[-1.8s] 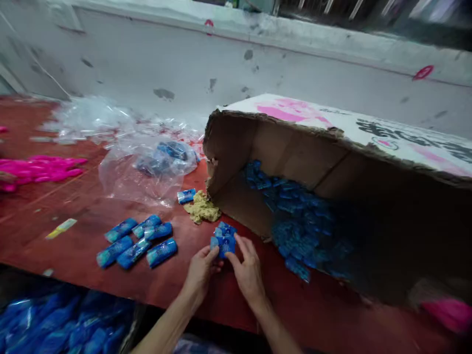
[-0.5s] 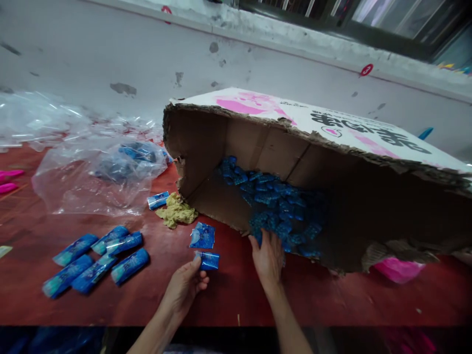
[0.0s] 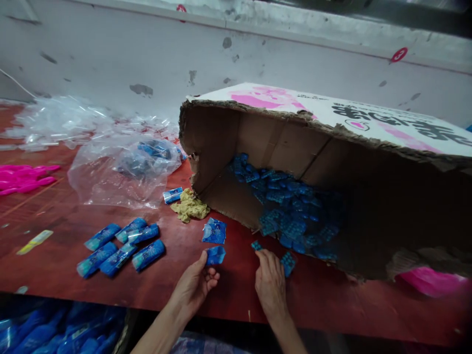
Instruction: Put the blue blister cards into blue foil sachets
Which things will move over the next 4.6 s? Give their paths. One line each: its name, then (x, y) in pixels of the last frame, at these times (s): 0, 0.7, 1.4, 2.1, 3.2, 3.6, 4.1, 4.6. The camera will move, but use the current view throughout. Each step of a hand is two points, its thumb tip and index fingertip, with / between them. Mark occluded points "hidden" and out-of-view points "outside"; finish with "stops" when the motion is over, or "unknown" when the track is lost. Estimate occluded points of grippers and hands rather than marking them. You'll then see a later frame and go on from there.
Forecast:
blue foil sachet: (215, 256) (211, 256) (208, 255) (210, 255) (218, 261) (220, 264) (219, 260) (211, 263)
blue blister card: (257, 248) (239, 261) (230, 266) (232, 270) (222, 268) (222, 270) (221, 264) (215, 266)
left hand: (209, 252)/(211, 260) (206, 252)/(207, 261) (204, 250)/(206, 260) (206, 252)/(207, 257) (218, 261)/(224, 258) (219, 265)/(224, 263) (222, 260)/(228, 260) (218, 265)/(222, 266)
right hand: (265, 263)/(255, 250) (248, 257)/(245, 253) (243, 266)/(231, 265) (239, 262)/(234, 259) (226, 271)/(228, 253) (231, 285)/(226, 255) (226, 274)/(228, 251) (220, 270)/(220, 255)

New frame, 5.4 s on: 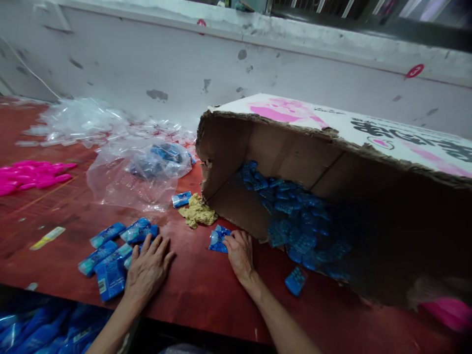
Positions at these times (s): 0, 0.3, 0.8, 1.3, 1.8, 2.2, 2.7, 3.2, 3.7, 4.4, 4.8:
blue foil sachet: (220, 242) (219, 241) (222, 255) (224, 261) (228, 264) (225, 265) (221, 264) (221, 266) (222, 269) (222, 267) (226, 274)
blue blister card: (296, 281) (296, 281) (296, 281) (296, 281) (296, 281) (296, 281) (265, 275) (248, 277) (244, 281) (236, 285) (232, 283)
left hand: (172, 253)/(170, 239) (172, 254)/(169, 241) (219, 254)/(221, 257) (227, 260)/(225, 260) (231, 261)/(230, 266) (224, 259)/(221, 270) (216, 266)/(216, 271) (217, 264)/(217, 272) (219, 264)/(221, 272) (225, 266)/(226, 266) (226, 269)/(230, 271)
right hand: (226, 241)/(224, 241) (228, 238)/(225, 243) (226, 257)/(228, 244) (230, 258)/(230, 267) (235, 257)/(237, 271) (258, 261)/(255, 263) (267, 282)/(265, 266) (252, 277)/(251, 261) (247, 284)/(240, 270) (234, 284)/(238, 272) (238, 295)/(240, 262)

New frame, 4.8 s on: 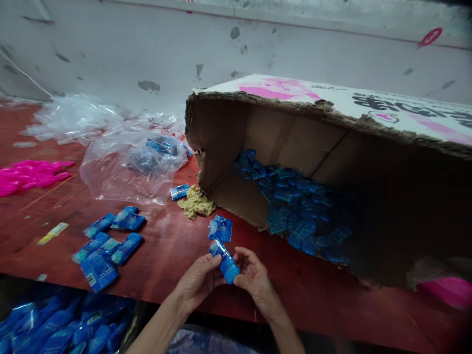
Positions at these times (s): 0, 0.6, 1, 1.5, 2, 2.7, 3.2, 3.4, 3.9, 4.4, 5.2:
blue foil sachet: (224, 262) (222, 267) (225, 268) (180, 252) (146, 250) stops
blue foil sachet: hidden hidden hidden hidden (219, 230) (219, 233) (215, 238) (219, 236) (217, 238) (218, 247) (222, 248)
left hand: (223, 257)/(227, 258) (220, 264)/(232, 259) (225, 265)/(235, 260) (173, 251)/(184, 250) (190, 261)/(193, 260) (205, 247)/(206, 243) (188, 219)/(188, 212) (191, 232)/(192, 225) (206, 246)/(206, 241) (215, 246)/(216, 247) (227, 249)/(227, 253)
right hand: (234, 281)/(237, 250) (226, 292)/(236, 245) (231, 292)/(233, 250) (225, 265)/(222, 250) (224, 234)/(222, 233) (226, 241)/(222, 240) (204, 210)/(203, 211) (218, 225)/(218, 220) (225, 236)/(222, 236) (220, 246)/(219, 244) (231, 244)/(231, 258)

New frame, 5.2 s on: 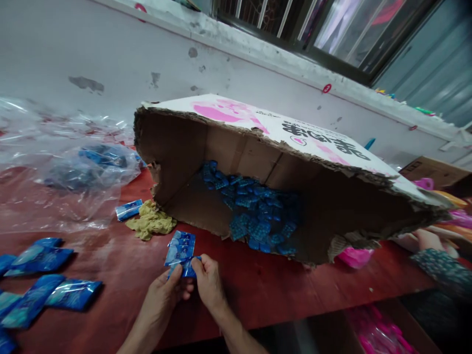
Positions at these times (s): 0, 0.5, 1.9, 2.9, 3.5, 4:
blue foil sachet: (182, 267) (182, 275) (172, 283) (172, 279) (175, 283) (177, 282)
blue blister card: hidden hidden (200, 276) (202, 280) (199, 285) (189, 290)
left hand: (187, 267)/(187, 272) (180, 274)/(178, 280) (168, 281)/(171, 289) (168, 276)/(170, 295) (172, 278)/(176, 283) (179, 276)/(185, 274)
right hand: (192, 261)/(193, 277) (259, 229)/(264, 219) (204, 269)/(208, 257) (205, 280)/(213, 273) (198, 284)/(207, 277) (192, 293)/(195, 270)

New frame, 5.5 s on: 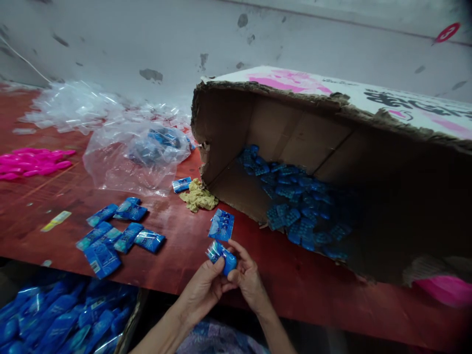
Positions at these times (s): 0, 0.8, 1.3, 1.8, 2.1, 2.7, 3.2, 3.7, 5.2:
blue foil sachet: (150, 240) (150, 240) (150, 240) (150, 240) (133, 244) (139, 251) stops
blue foil sachet: (221, 258) (213, 253) (155, 220) (155, 220) (145, 219) (150, 225) stops
blue blister card: (226, 262) (217, 255) hidden hidden hidden hidden hidden hidden hidden
blue foil sachet: hidden hidden hidden (217, 230) (219, 227) (221, 229) (216, 233) (220, 237) (220, 247)
left hand: (226, 258)/(233, 255) (219, 256)/(225, 258) (164, 243)/(178, 237) (182, 237)/(183, 230) (175, 228)/(171, 218) (213, 242)/(214, 239) (219, 235)/(219, 238) (222, 231)/(222, 237) (216, 242)/(217, 245)
right hand: (229, 275)/(229, 242) (215, 268)/(218, 245) (204, 235)/(209, 210) (216, 227)/(216, 214) (223, 233)/(222, 225) (226, 233)/(223, 229) (225, 237)/(220, 229) (228, 231)/(226, 240) (246, 225)/(247, 219)

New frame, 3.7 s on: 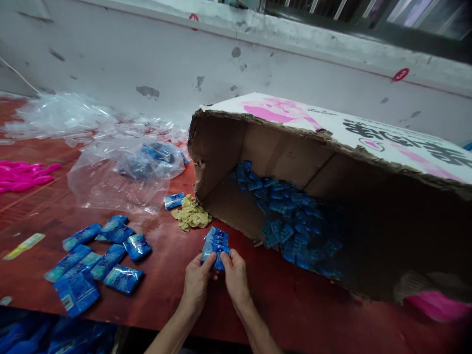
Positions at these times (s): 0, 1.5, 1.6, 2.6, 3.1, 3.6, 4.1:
blue foil sachet: (215, 259) (214, 271) (213, 269) (207, 269) (206, 270) (208, 269) (203, 268)
blue blister card: hidden (246, 245) (245, 253) (239, 263) (231, 278) (228, 280) (223, 282)
left hand: (217, 253)/(216, 258) (210, 265)/(211, 268) (211, 265)/(211, 268) (204, 265)/(206, 273) (205, 265)/(205, 274) (203, 265)/(205, 273) (203, 262)/(205, 267)
right hand: (222, 252)/(221, 261) (241, 245)/(242, 238) (236, 253)/(238, 240) (238, 272)/(235, 256) (231, 285)/(225, 270) (226, 289)/(221, 268) (222, 292)/(221, 272)

